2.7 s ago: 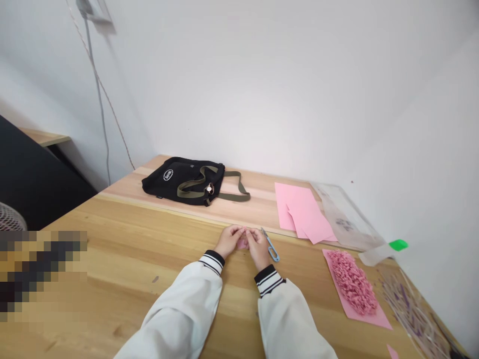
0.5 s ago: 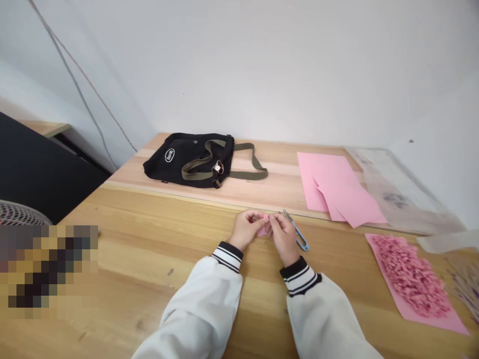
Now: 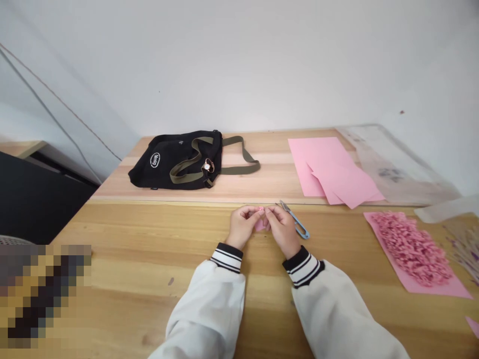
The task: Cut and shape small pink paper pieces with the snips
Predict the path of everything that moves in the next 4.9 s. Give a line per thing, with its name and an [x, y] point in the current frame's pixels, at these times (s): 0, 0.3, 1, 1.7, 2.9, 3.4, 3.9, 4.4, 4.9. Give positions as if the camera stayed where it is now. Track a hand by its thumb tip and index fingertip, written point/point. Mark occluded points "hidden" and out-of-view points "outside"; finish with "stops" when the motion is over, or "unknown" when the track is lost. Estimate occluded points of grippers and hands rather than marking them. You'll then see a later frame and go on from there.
left hand: [266, 212]/[263, 211] [265, 211]/[263, 210] [264, 208]/[263, 211] [263, 207]/[264, 212] [272, 218]/[271, 218] [276, 222]/[267, 223] [274, 219]/[270, 219] [270, 216]/[267, 220] [264, 211]/[267, 217]
right hand: [264, 208]/[263, 216] [263, 209]/[262, 215] [261, 210]/[262, 214] [261, 210]/[262, 214] [258, 215]/[262, 212] [255, 216]/[260, 213] [256, 216]/[260, 213] [260, 214]/[259, 212] [260, 213]/[258, 211]

